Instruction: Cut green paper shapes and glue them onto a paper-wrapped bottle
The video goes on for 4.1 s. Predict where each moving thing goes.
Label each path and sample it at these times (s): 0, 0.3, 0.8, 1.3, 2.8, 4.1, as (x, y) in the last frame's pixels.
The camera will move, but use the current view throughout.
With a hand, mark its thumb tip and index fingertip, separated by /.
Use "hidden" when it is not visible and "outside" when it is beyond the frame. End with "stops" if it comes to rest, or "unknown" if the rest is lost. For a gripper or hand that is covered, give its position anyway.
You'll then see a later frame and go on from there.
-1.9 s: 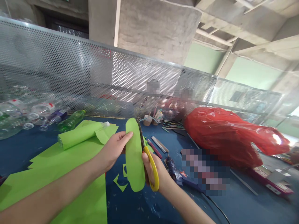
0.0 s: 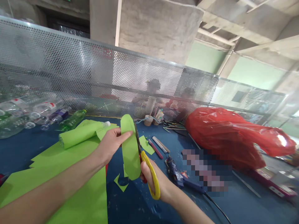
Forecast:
green oblong paper cutout: (130, 147) (131, 148) (132, 149) (131, 150) (131, 148) (128, 139)
scissors with yellow and red handles: (144, 159) (144, 160) (144, 159) (144, 159) (147, 152) (150, 147)
left hand: (135, 132)/(136, 133) (134, 131)/(136, 133) (135, 131)/(136, 133) (135, 131)/(137, 133) (135, 130)/(138, 134) (124, 127)/(121, 122)
right hand: (140, 161)/(134, 166) (141, 160)/(134, 166) (140, 160)/(135, 165) (140, 160)/(134, 165) (133, 158)/(140, 158) (140, 150)/(142, 149)

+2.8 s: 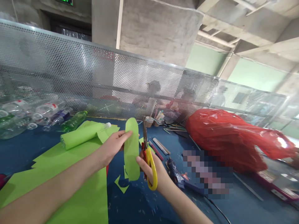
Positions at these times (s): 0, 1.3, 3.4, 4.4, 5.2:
green oblong paper cutout: (132, 149) (128, 140) (135, 157) stops
scissors with yellow and red handles: (148, 153) (150, 149) (147, 161) (148, 160) hidden
left hand: (135, 131)/(139, 135) (125, 128)/(122, 123) (136, 134)/(139, 140) (137, 134)/(139, 139) (136, 134)/(140, 137)
right hand: (133, 159)/(140, 160) (140, 152)/(142, 150) (141, 155)/(138, 170) (142, 153)/(138, 167) unknown

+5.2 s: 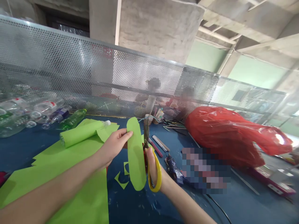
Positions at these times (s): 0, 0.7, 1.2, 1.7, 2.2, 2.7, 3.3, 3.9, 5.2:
green oblong paper cutout: (136, 153) (122, 141) (118, 142) (125, 162) (128, 152) (128, 155) (130, 161) (132, 158) (132, 154)
scissors with yellow and red handles: hidden (143, 152) (140, 161) (137, 170) stops
left hand: (136, 131)/(140, 134) (124, 126)/(124, 127) (118, 129)/(119, 131) (125, 141)/(127, 144) (125, 149)/(129, 149) (129, 154)/(130, 156) (132, 163)/(135, 160) (133, 167)/(135, 164) (132, 164)/(133, 163)

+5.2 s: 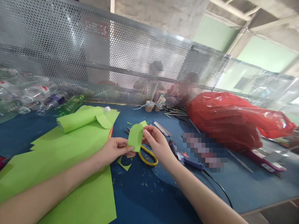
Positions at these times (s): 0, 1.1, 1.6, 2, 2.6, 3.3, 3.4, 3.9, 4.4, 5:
green oblong paper cutout: (135, 138) (136, 129) (135, 130) (136, 131) (135, 133) (134, 131) (134, 130) (134, 129) (136, 133) (137, 132)
left hand: (136, 148)/(136, 147) (135, 142)/(134, 142) (133, 140)/(131, 134) (133, 140)/(128, 134) (132, 140)/(128, 132) (132, 140)/(127, 132) (131, 140)/(127, 130) (132, 140)/(127, 129) (133, 141)/(128, 132) (132, 141)/(132, 138)
right hand: (142, 131)/(143, 133) (133, 140)/(142, 142) (134, 141)/(138, 143) (136, 140)/(141, 135) (137, 140)/(141, 133) (138, 139)/(142, 134) (138, 139)/(143, 132) (138, 140)/(142, 133) (136, 143)/(138, 140) (134, 143)/(134, 137)

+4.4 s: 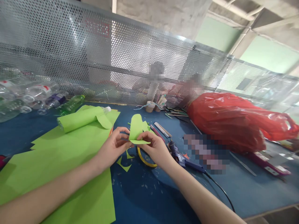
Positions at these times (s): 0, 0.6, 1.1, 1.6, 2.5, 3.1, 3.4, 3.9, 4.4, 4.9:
green oblong paper cutout: (136, 133) (137, 133) (136, 135) (137, 147) (132, 138) (138, 146) (139, 147) (140, 141) (140, 135) (139, 130)
left hand: (133, 141)/(128, 133) (132, 142)/(132, 139) (133, 142)/(132, 141) (132, 140)/(132, 139) (133, 142)/(129, 139) (131, 141)/(131, 139) (131, 140)/(131, 138) (131, 140)/(131, 138) (130, 138)/(130, 136) (129, 136)/(129, 134)

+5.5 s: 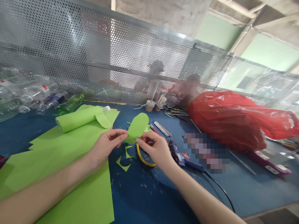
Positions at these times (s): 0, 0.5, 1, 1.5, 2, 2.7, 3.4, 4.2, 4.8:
green oblong paper cutout: (137, 128) (132, 152) (133, 148) (132, 149) (133, 148) (125, 140) (117, 128) (117, 107) (116, 104)
scissors with yellow and red handles: (142, 153) (142, 153) (142, 153) (142, 153) (142, 153) (142, 147) (138, 143) (142, 141) (139, 149)
left hand: (128, 135)/(128, 133) (129, 138)/(131, 132) (132, 142)/(131, 131) (130, 141)/(122, 118) (130, 138)/(122, 122) (128, 134)/(128, 135) (117, 119)/(117, 121) (117, 100)/(120, 105) (115, 100)/(113, 110)
right hand: (136, 139)/(139, 141) (139, 141)/(134, 141) (135, 142)/(138, 137) (133, 142)/(138, 142) (135, 141)/(134, 138) (143, 149)/(148, 146) (138, 137)/(136, 149) (143, 136)/(130, 147) (138, 151)/(127, 152)

